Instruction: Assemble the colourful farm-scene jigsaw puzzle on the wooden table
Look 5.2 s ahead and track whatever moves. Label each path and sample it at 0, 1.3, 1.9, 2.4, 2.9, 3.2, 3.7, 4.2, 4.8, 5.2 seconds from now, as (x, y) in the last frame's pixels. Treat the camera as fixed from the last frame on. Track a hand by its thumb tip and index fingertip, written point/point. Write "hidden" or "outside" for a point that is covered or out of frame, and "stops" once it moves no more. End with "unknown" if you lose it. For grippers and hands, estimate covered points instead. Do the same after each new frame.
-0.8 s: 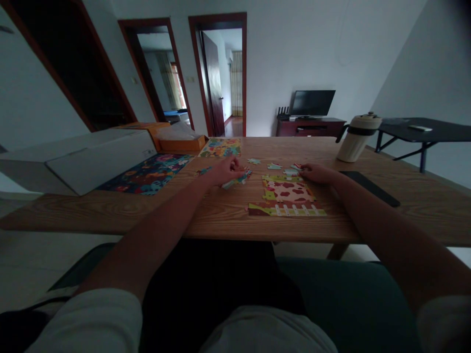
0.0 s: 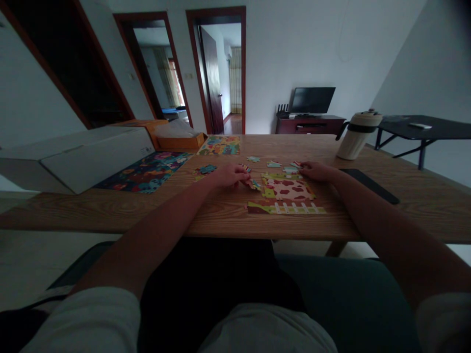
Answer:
left hand: (251, 177)/(251, 183) (258, 199)/(260, 194) (260, 202)/(264, 196) (261, 201)/(263, 197) (259, 200)/(259, 200) (256, 193)/(263, 184) (204, 170)/(207, 169) (212, 176)/(209, 171) (231, 176)/(230, 171) (229, 169)/(234, 164)

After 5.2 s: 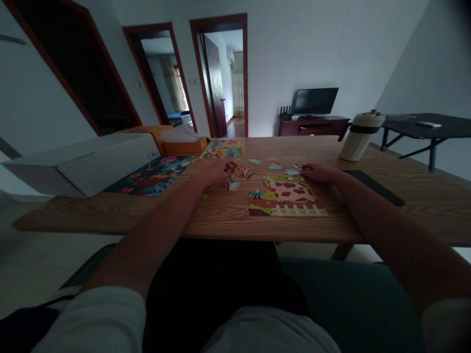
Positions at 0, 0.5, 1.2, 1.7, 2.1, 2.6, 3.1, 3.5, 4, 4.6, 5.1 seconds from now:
puzzle piece with farmer's face: (231, 168) (256, 180) (257, 186) stops
left hand: (232, 172)/(236, 167) (261, 183)/(262, 183) (259, 189)/(263, 191) (252, 196)/(252, 188) (229, 174)/(227, 166) (251, 177)/(250, 172) (243, 180)/(242, 174) (235, 175)/(240, 170) (219, 165)/(221, 162) (214, 181)/(214, 173) (217, 158)/(218, 163)
right hand: (300, 172)/(299, 170) (300, 172)/(299, 169) (301, 173)/(299, 170) (301, 170)/(300, 166) (281, 175)/(279, 170) (280, 190)/(276, 180) (281, 191)/(277, 182) (282, 190)/(278, 181) (282, 191)/(279, 182) (296, 167)/(294, 165) (298, 169)/(296, 169)

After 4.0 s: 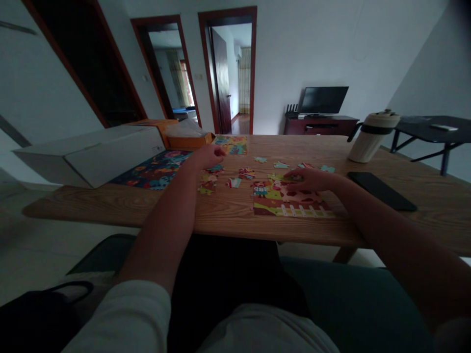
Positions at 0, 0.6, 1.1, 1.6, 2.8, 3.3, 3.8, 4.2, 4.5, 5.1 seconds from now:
red and yellow puzzle piece: hidden hidden (224, 157) (223, 156) (214, 166) (214, 167) (214, 167) hidden hidden hidden
dark red patterned puzzle piece: hidden hidden hidden hidden hidden hidden hidden (221, 152) (215, 151) (203, 171)
left hand: (223, 161)/(225, 159) (217, 177)/(218, 169) (222, 154)/(222, 159) (219, 155)/(221, 157) (212, 174)/(214, 170) unknown
right hand: (286, 190)/(283, 181) (301, 167)/(300, 165) (303, 169)/(301, 168) (303, 170)/(302, 169) (303, 170)/(301, 170) (322, 167)/(321, 161) (315, 168)/(316, 162) stops

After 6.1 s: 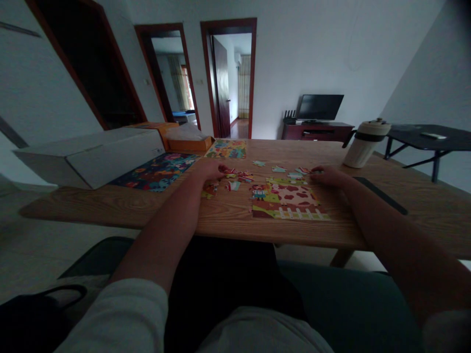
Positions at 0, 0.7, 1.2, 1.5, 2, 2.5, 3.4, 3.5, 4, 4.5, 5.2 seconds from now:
lime green and brown puzzle piece: (206, 195) (206, 195) (206, 195) (206, 195) (216, 192) (229, 183) (249, 196) (249, 196) (249, 198) (246, 203) (246, 203)
left hand: (226, 176)/(229, 173) (226, 155)/(226, 152) (214, 194)/(211, 188) (215, 196)/(212, 190) (228, 198)/(229, 188) (234, 190)/(236, 182) (258, 206)/(259, 199) (259, 206)/(260, 200) (257, 208)/(257, 201) (242, 178)/(243, 176) (214, 173)/(213, 176)
right hand: (308, 175)/(310, 173) (272, 197)/(264, 191) (274, 197)/(265, 189) (274, 198)/(267, 187) (276, 197)/(270, 183) (277, 197)/(270, 183) (277, 196)/(270, 182) (276, 196)/(270, 182) (276, 196)/(270, 182) (276, 196)/(270, 182) (289, 175)/(288, 167)

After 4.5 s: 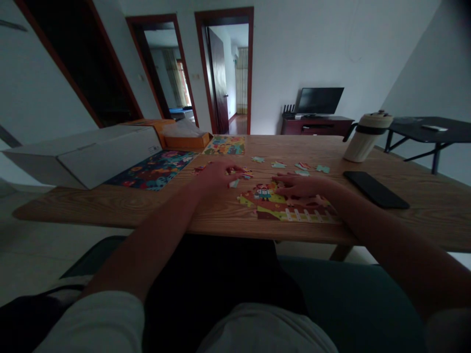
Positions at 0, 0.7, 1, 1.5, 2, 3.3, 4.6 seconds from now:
pale blue puzzle piece with striped edge: (233, 183) (233, 183) (234, 182) (232, 183) (216, 173) (210, 182) (206, 177)
left hand: (240, 175)/(241, 172) (212, 171)/(211, 173) (234, 188)/(236, 178) (235, 189)/(242, 178) (227, 177)/(220, 177) (215, 176)/(214, 181) (224, 162)/(225, 163)
right hand: (275, 192)/(269, 178) (289, 171)/(288, 163) (298, 166)/(298, 165) (295, 170)/(296, 167) (299, 169)/(299, 168) (300, 174)/(300, 170) unknown

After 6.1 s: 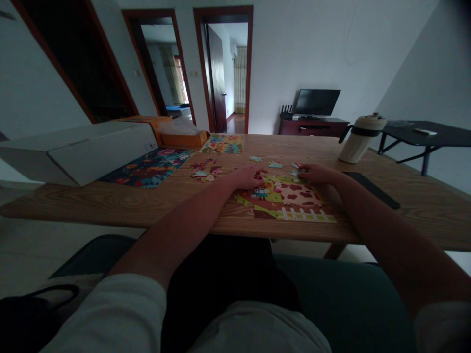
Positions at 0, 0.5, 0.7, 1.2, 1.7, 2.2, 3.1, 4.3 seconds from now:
left hand: (264, 183)/(267, 174) (266, 181)/(265, 179) (266, 181)/(265, 179) (265, 182)/(264, 180) (256, 175)/(257, 175) (241, 177)/(241, 176) (233, 172)/(234, 171) (247, 173)/(249, 171)

